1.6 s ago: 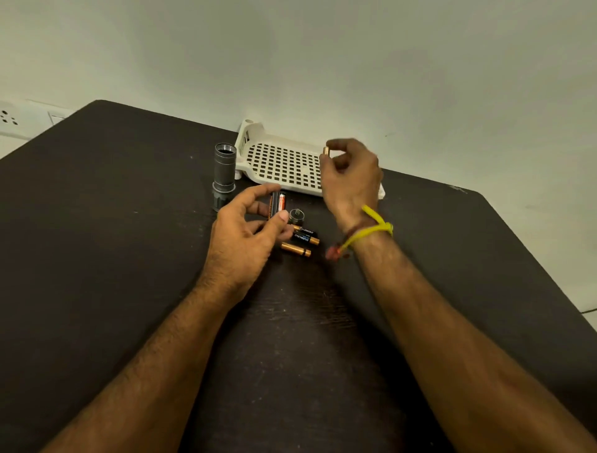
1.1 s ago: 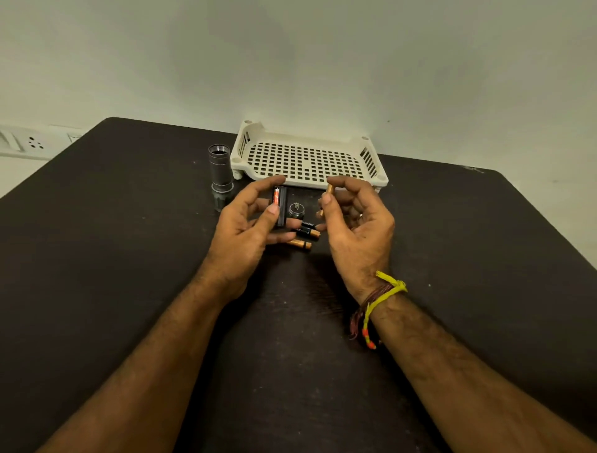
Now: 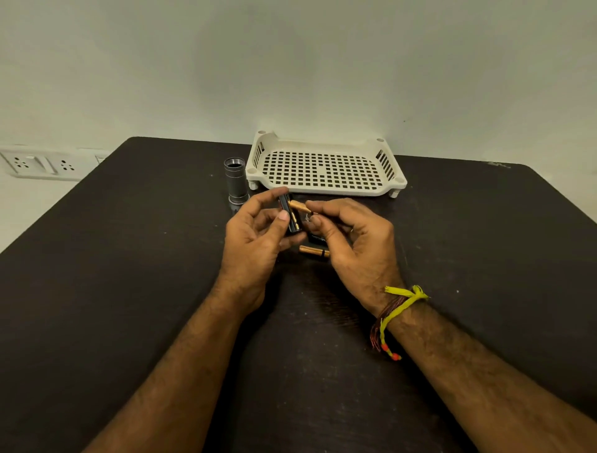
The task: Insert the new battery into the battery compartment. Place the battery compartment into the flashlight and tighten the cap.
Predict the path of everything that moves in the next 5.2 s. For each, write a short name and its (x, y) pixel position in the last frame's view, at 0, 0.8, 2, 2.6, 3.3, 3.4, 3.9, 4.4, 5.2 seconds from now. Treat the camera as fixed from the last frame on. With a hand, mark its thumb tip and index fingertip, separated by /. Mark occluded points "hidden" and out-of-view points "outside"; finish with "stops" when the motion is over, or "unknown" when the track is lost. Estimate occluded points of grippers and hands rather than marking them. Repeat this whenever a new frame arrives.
copper-colored battery: (301, 207) (305, 214) (306, 199) (323, 193) (345, 186) (342, 190) (346, 189) (351, 187) hidden
black cylindrical battery holder: (291, 215) (299, 222) (304, 205) (311, 208) (344, 193) (342, 198) (344, 199) (350, 193) (309, 202)
silver flashlight: (237, 187) (237, 187) (237, 187) (237, 187) (237, 187) (245, 195) (266, 205) (297, 222) (293, 216)
left hand: (285, 214)/(287, 191) (299, 223)/(289, 201) (300, 212)/(286, 192) (312, 214)/(287, 175) (258, 209)/(224, 174) (260, 209)/(232, 181) (283, 216)/(263, 192) (304, 237)/(300, 209) (306, 230)/(299, 200)
right hand: (317, 217)/(313, 202) (314, 222)/(318, 218) (311, 220)/(310, 202) (309, 220)/(308, 197) (350, 190)/(321, 187) (347, 194)/(322, 186) (353, 189)/(334, 191) (346, 196)/(373, 175) (333, 204)/(330, 204)

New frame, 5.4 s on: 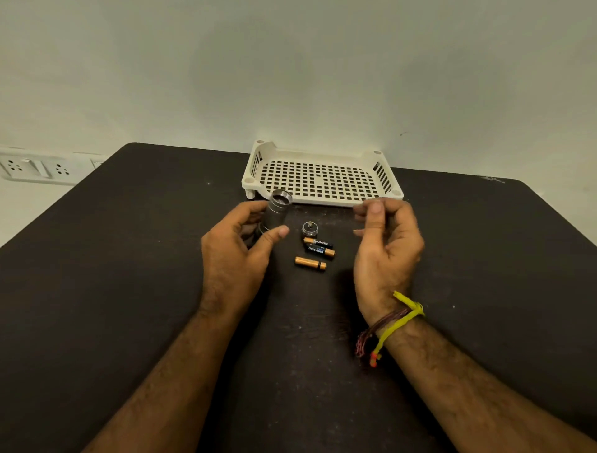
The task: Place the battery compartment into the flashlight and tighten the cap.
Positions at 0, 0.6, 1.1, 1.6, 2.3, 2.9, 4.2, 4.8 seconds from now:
silver flashlight: (273, 216) (262, 215) (250, 215) (257, 216) (276, 217) (281, 225) (275, 211) (264, 210)
silver flashlight end cap: (310, 229) (310, 229) (310, 226) (340, 194) (336, 207) (335, 208) (323, 210) (314, 216)
left hand: (286, 229)/(274, 202) (280, 223)/(264, 198) (283, 221)/(266, 199) (283, 225)/(267, 198) (287, 230)/(276, 203) (285, 239)/(272, 207) (269, 220)/(250, 188) (261, 211)/(255, 193)
right hand: (376, 205)/(365, 207) (316, 224)/(319, 215) (296, 219)/(316, 220) (336, 193)/(344, 186) (327, 214)/(344, 199) (324, 212)/(340, 200) (317, 218)/(326, 197) (306, 228)/(316, 202)

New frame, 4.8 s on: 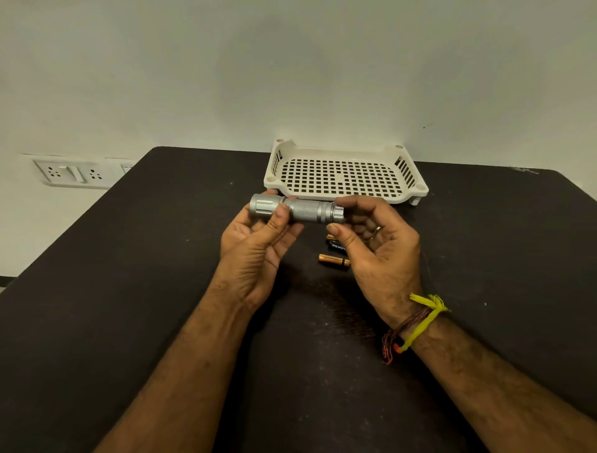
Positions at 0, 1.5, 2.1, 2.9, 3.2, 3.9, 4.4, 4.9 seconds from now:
right hand: (330, 225)/(339, 199) (333, 221)/(340, 201) (345, 213)/(343, 203) (334, 222)/(345, 195) (332, 222)/(343, 195) (326, 229)/(339, 199) (331, 222)/(337, 212) (326, 228)/(339, 202)

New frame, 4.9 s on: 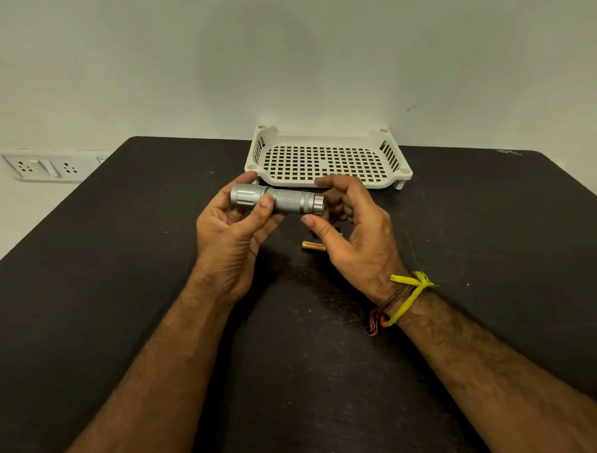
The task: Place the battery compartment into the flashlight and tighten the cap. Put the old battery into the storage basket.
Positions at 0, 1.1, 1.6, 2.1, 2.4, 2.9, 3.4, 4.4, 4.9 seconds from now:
silver flashlight: (275, 199) (276, 199) (279, 203) (299, 202) (300, 208) (291, 189) (259, 187) (192, 175) (192, 175)
silver flashlight end cap: (318, 204) (317, 201) (321, 204) (339, 192) (339, 194) (305, 158) (246, 150) (186, 147) (183, 148)
left hand: (270, 199)/(258, 174) (269, 198)/(257, 174) (273, 202)/(260, 179) (303, 213)/(284, 191) (305, 220)/(294, 197) (293, 203)/(294, 202) (259, 187)/(275, 194) (209, 175)/(186, 177) (205, 175)/(180, 173)
right hand: (308, 214)/(320, 186) (309, 209)/(321, 196) (314, 209)/(321, 196) (340, 189)/(338, 179) (339, 189)/(338, 181) (348, 184)/(342, 168) (346, 190)/(338, 178) (338, 199)/(331, 193) (337, 202)/(330, 198)

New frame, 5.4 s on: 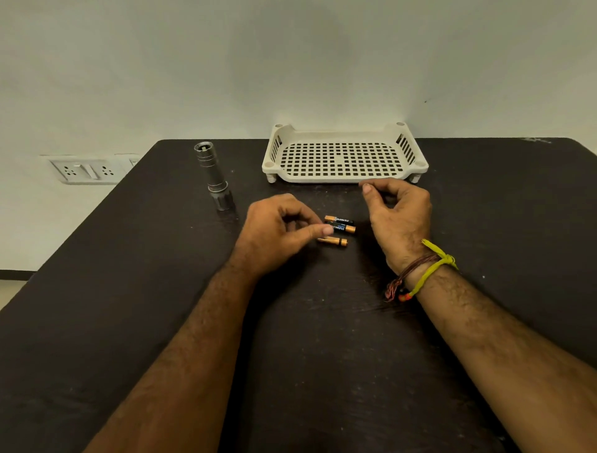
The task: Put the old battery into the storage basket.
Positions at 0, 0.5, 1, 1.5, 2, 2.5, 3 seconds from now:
orange battery with black band: (332, 240) (302, 203) (289, 198) (293, 180) (300, 161) (311, 168) (311, 168)
pair of black and copper batteries: (340, 224) (340, 224) (337, 220) (351, 187) (362, 157) (358, 168) (358, 168)
left hand: (331, 231)/(321, 223) (304, 208)/(296, 205) (293, 200)/(290, 189) (297, 179)/(292, 170) (305, 158)/(298, 142) (306, 149)/(291, 132) (298, 151)/(292, 135)
right hand: (365, 182)/(362, 179) (335, 219)/(339, 211) (337, 229)/(340, 221) (347, 196)/(354, 190) (358, 162)/(364, 159) (362, 149)/(367, 140) (394, 149)/(383, 129)

